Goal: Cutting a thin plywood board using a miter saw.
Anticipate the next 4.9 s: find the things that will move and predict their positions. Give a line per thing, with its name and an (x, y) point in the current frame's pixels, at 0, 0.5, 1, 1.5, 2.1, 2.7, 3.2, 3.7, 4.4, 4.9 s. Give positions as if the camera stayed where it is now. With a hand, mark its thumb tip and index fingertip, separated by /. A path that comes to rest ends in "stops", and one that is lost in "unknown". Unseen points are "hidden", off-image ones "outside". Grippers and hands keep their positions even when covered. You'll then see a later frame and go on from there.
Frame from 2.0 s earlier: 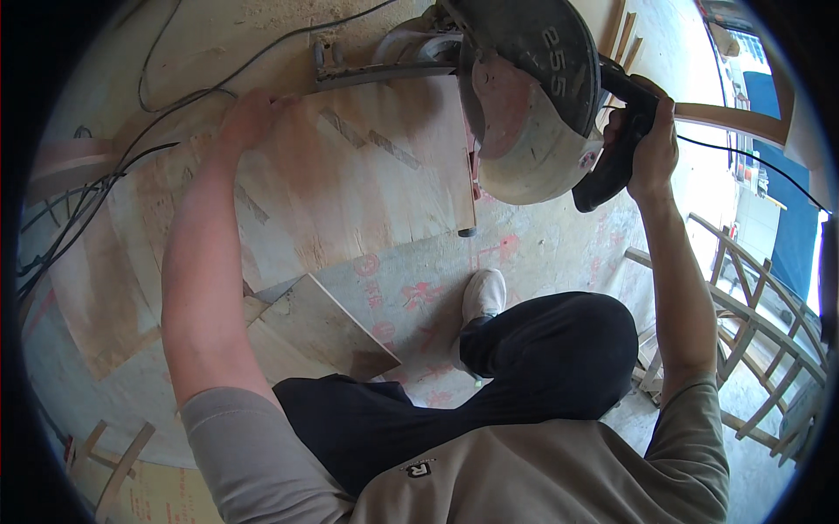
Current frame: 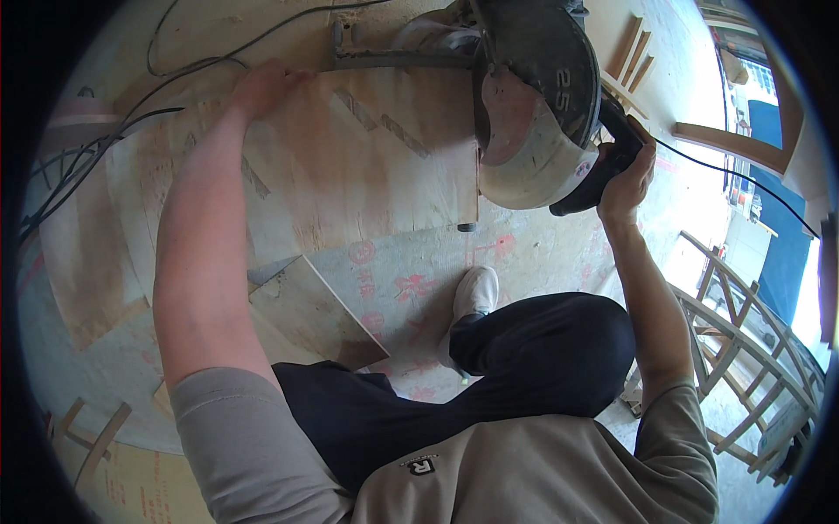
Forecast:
stack of long thin plywood boards: (288, 177) (289, 175) (271, 207) (252, 288) (282, 247) (277, 182) (290, 174) (281, 168) (290, 171) (294, 174)
miter saw: (535, 105) (537, 105) (517, 45) (463, 43) (463, 43) (512, 22) (542, 42) (554, 63) (538, 101) (539, 109)
left hand: (310, 73)/(288, 83) (310, 73)/(287, 83) (232, 121)/(207, 135) (169, 214)/(173, 235) (236, 161)/(220, 167) (307, 78)/(271, 98) (342, 88)/(317, 87) (350, 87)/(318, 86) stops
right hand: (657, 145)/(627, 118) (658, 141)/(625, 120) (695, 19)/(669, 31) (495, 144)/(499, 147) (571, 236)/(569, 234) unknown

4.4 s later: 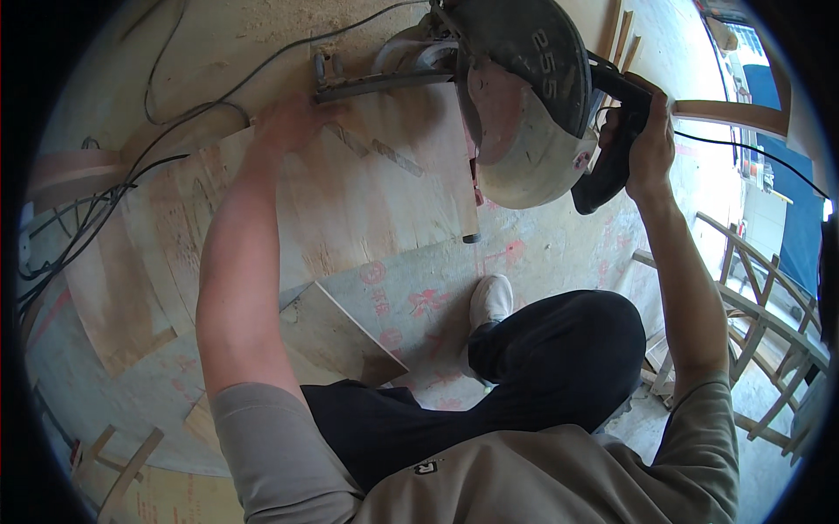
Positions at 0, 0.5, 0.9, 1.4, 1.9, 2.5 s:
right hand: (664, 95)/(620, 79) (660, 101)/(619, 84) (658, 106)/(618, 86) (659, 100)/(620, 84) (657, 105)/(620, 90) (657, 113)/(620, 93)

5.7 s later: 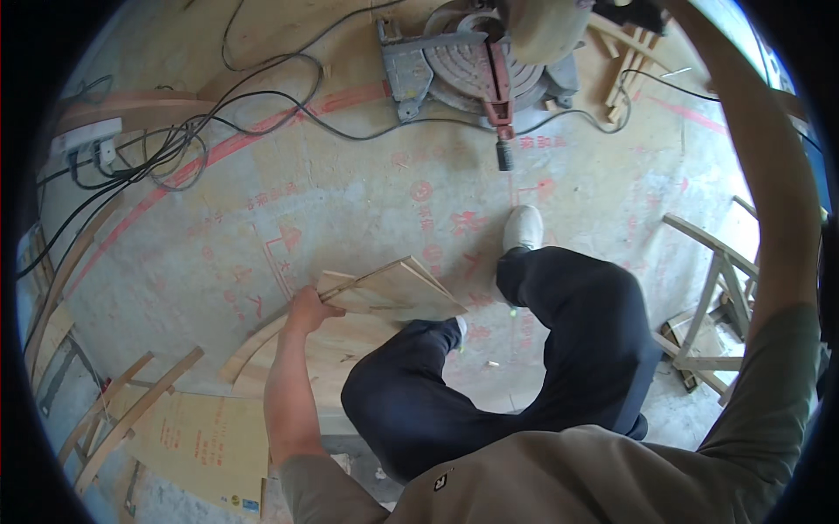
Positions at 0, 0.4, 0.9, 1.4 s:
stack of long thin plywood boards: (354, 314) (351, 410) hidden hidden
short plywood piece: (387, 288) (362, 397) hidden hidden
left hand: (338, 319)/(322, 302) (298, 439)/(280, 421) outside unknown

